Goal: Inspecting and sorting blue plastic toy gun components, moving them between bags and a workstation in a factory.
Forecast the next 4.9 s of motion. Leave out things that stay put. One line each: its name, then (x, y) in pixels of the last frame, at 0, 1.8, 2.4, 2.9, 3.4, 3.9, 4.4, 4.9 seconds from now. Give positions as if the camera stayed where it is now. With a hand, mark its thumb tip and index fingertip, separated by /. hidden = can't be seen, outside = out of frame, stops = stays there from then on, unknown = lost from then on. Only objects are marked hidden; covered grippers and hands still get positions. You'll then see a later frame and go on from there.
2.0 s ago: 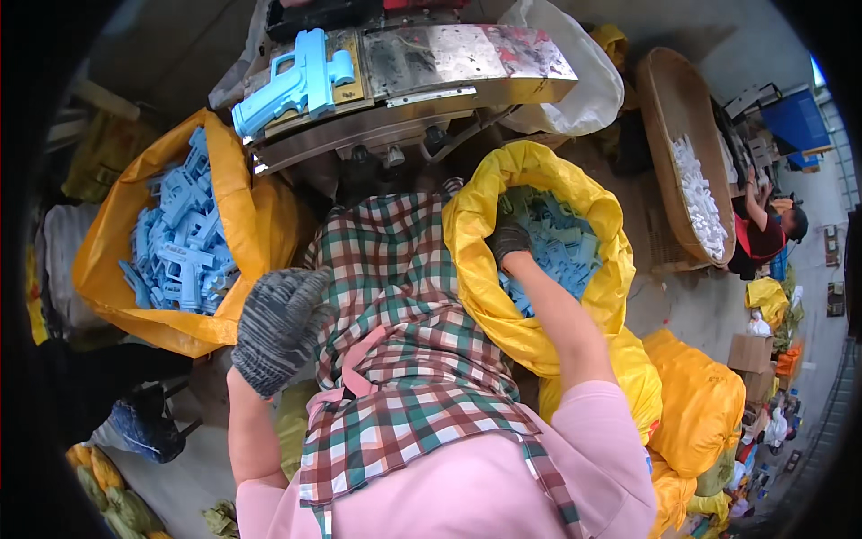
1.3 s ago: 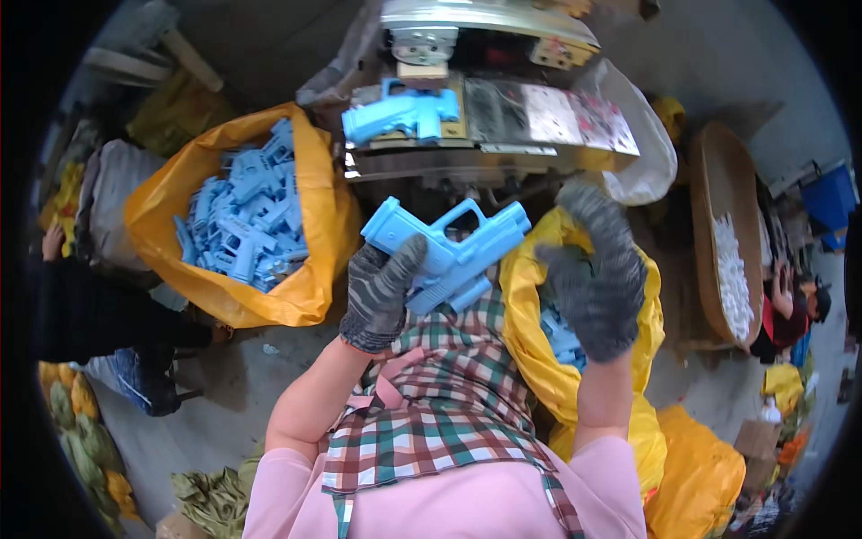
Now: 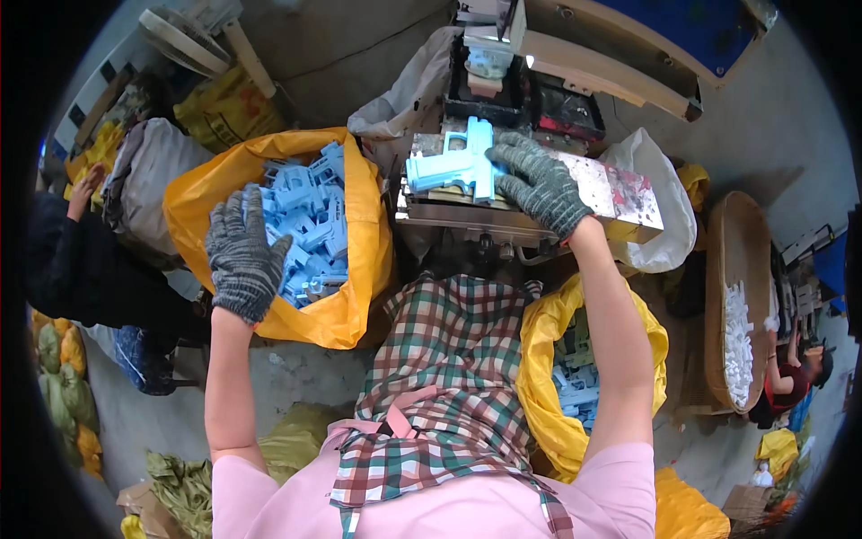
blue plastic toy gun: hidden (523, 303) (454, 160) (460, 166) (460, 166) (460, 166) (467, 157) hidden
blue plastic toy gun: hidden hidden hidden hidden (524, 323) (467, 339) (522, 291) (458, 163)
left hand: (283, 239)/(255, 188) (443, 179)/(441, 139) (272, 235)/(241, 186) (460, 367)/(470, 339) (488, 368)/(504, 346) (465, 332)/(471, 326) (448, 180)/(442, 131) (278, 237)/(251, 185)
right hand: (502, 181)/(499, 151) (552, 344)/(571, 305) (498, 176)/(490, 150) (554, 376)/(558, 361) (539, 366)/(541, 342) (500, 367)/(497, 352) (541, 334)/(562, 294) (498, 188)/(492, 153)

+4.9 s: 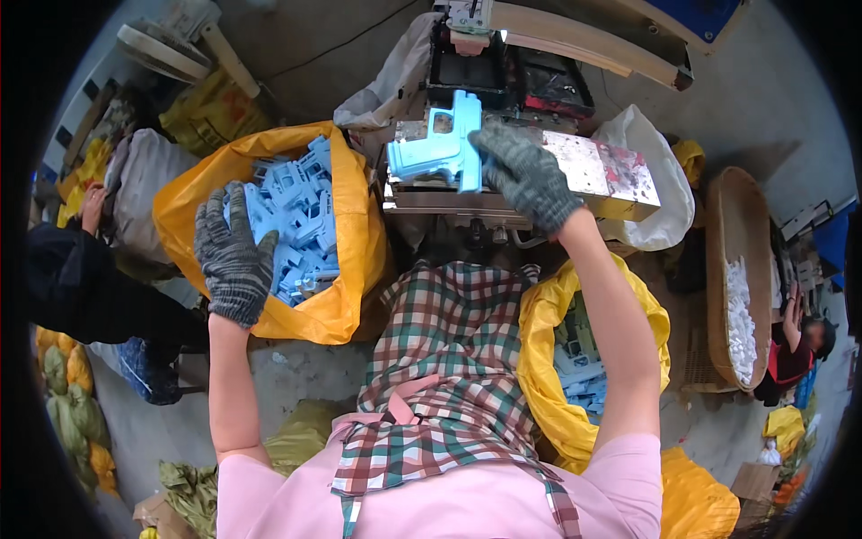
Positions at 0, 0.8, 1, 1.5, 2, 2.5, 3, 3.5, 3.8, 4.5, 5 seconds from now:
blue plastic toy gun: (444, 148) (453, 153) (453, 153) (453, 153) (453, 153) (391, 161) hidden hidden hidden hidden hidden
blue plastic toy gun: hidden (570, 362) (587, 337) (521, 352) (554, 285) (492, 187) (450, 148) stops
blue plastic toy gun: hidden hidden hidden hidden hidden hidden hidden hidden hidden (498, 301) (510, 222)
left hand: (270, 235)/(240, 185) (406, 321)/(431, 288) (438, 338)/(464, 310) (481, 360)/(516, 320) (478, 269)/(496, 230) (366, 205)/(349, 154) (324, 267)/(320, 217) (401, 337)/(416, 315) (410, 337)/(425, 315) (446, 305)/(455, 261) (413, 183)/(411, 138)
right hand: (489, 172)/(480, 137) (589, 366)/(584, 345) (609, 361)/(605, 327) (557, 344)/(557, 311) (560, 336)/(577, 301) (523, 225)/(533, 180) (549, 232)/(545, 221) (564, 297)/(583, 286) (579, 305)/(585, 294) (503, 345)/(513, 315) (537, 265)/(550, 219)

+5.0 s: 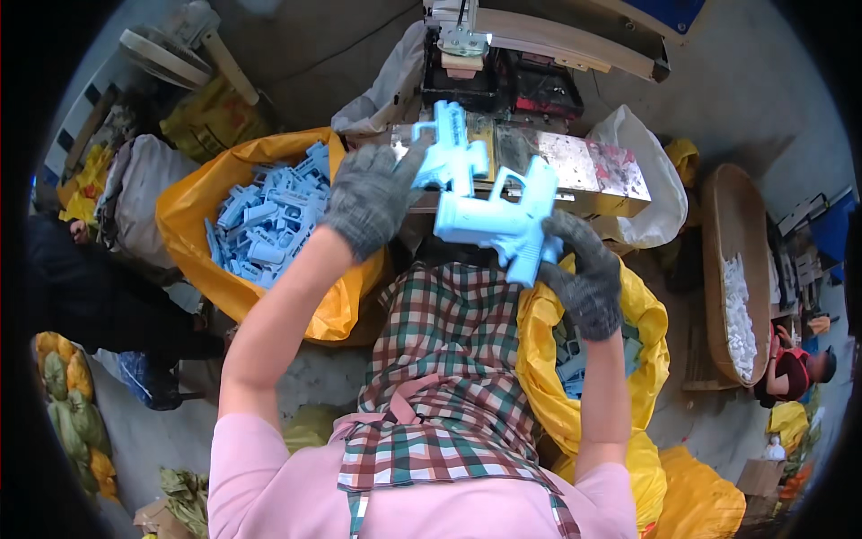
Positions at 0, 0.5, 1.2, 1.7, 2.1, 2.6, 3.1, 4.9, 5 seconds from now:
blue plastic toy gun: (506, 222) (448, 158) (448, 158) (448, 158) (448, 158) (452, 144) hidden hidden hidden
blue plastic toy gun: hidden hidden hidden (517, 290) (466, 329) (511, 252) (449, 154) (451, 150) (453, 147)
left hand: (413, 187)/(410, 144) (303, 258)/(290, 208) (419, 353)/(435, 325) (472, 323)/(464, 274) (462, 288)/(469, 293) (423, 173)/(423, 130) (283, 246)/(263, 194) (463, 217)/(452, 163) (441, 173)/(428, 126)
right hand: (534, 265)/(546, 220) (513, 194)/(509, 165) (608, 370)/(604, 363) (563, 308)/(565, 289) (510, 363)/(500, 342) (534, 298)/(551, 250) (500, 178)/(493, 149) (564, 307)/(585, 280) (563, 295)/(582, 262)

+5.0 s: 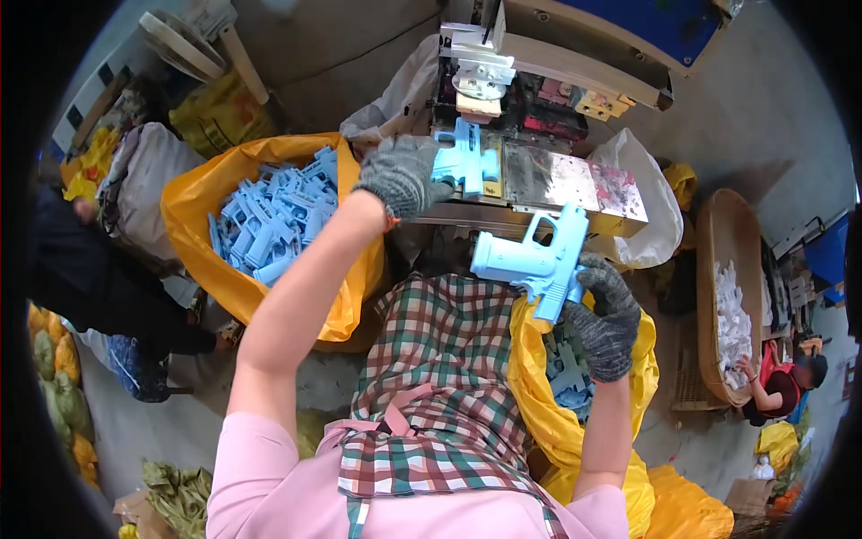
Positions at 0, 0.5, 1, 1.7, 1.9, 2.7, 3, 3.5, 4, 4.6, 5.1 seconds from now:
blue plastic toy gun: (539, 263) (455, 160) (457, 168) (457, 168) (457, 168) (394, 201) (283, 199) hidden hidden hidden hidden
blue plastic toy gun: hidden hidden hidden (478, 354) (487, 316) (482, 188) (455, 163) (449, 166) (449, 166) (449, 166) (459, 162)
blue plastic toy gun: hidden hidden hidden hidden hidden hidden hidden hidden hidden (480, 276) (518, 250)
left hand: (449, 185)/(438, 138) (277, 234)/(251, 185) (443, 367)/(458, 336) (471, 368)/(476, 342) (448, 328)/(456, 293) (360, 238)/(360, 191) (266, 235)/(257, 202) (269, 244)/(274, 217) (217, 240)/(206, 230) (466, 283)/(475, 268) (442, 180)/(427, 133)
right hand: (560, 307)/(579, 277) (491, 183)/(485, 161) (590, 416)/(588, 394) (504, 364)/(491, 337) (513, 364)/(514, 326) (513, 222)/(512, 192) (498, 181)/(494, 154) (599, 363)/(629, 344) (584, 378)/(589, 362) (521, 320)/(540, 275) (542, 293)/(557, 249)

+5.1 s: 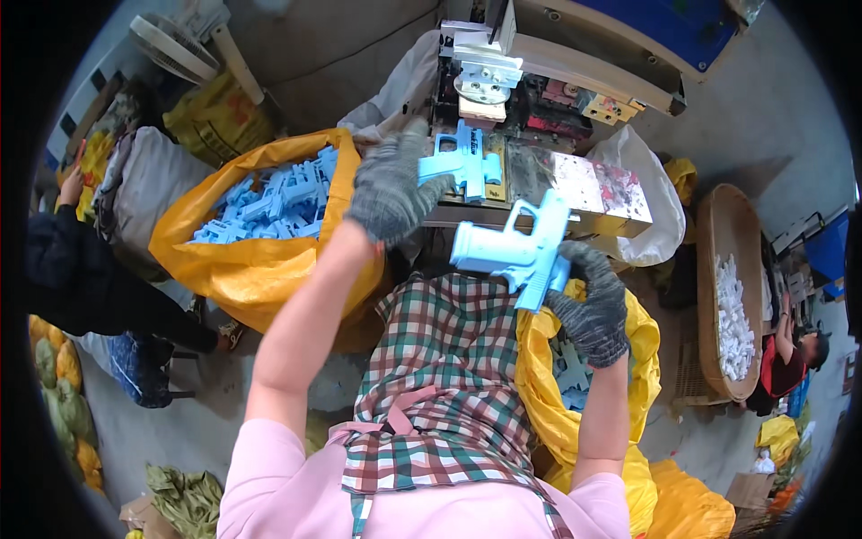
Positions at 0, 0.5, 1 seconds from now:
blue plastic toy gun: (459, 163) (293, 173) hidden
blue plastic toy gun: (520, 251) (450, 164) (431, 150)
left hand: (442, 182)/(426, 133) (292, 213)/(263, 169) (297, 315)/(295, 288)
right hand: (546, 296)/(561, 252) (493, 186)/(482, 153) (588, 335)/(589, 323)

